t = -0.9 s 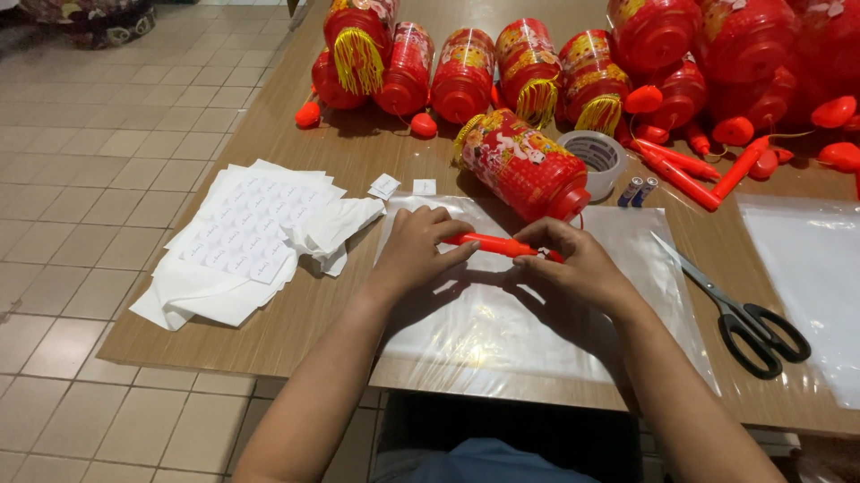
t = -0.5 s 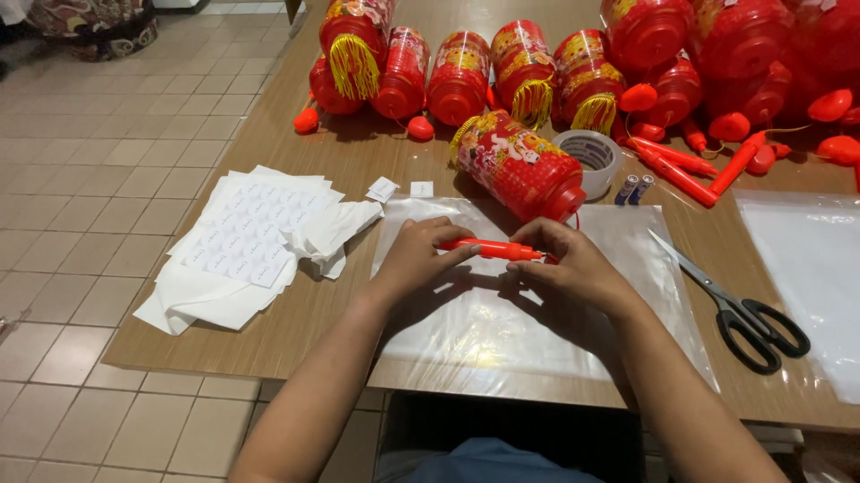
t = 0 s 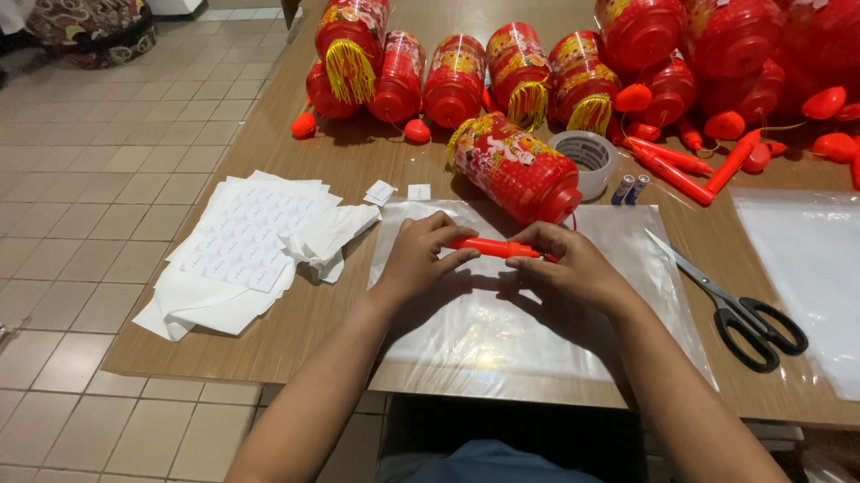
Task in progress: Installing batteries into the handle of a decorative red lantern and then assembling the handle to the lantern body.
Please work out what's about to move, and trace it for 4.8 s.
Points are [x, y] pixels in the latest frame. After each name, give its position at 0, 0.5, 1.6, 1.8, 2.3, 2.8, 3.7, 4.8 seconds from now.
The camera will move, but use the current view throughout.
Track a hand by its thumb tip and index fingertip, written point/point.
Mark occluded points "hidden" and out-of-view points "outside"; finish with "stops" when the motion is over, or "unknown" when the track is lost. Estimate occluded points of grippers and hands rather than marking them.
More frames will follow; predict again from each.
left hand: [479, 253]/[475, 236] [478, 255]/[474, 241] [482, 268]/[481, 232] [476, 269]/[479, 252] [482, 259]/[481, 242] [487, 267]/[482, 248] [487, 268]/[474, 254] [486, 268]/[482, 246]
right hand: [509, 267]/[506, 248] [507, 271]/[504, 251] [512, 267]/[508, 250] [513, 269]/[509, 251] [510, 270]/[506, 251] [514, 271]/[509, 248] [512, 262]/[503, 260] [516, 250]/[507, 271]

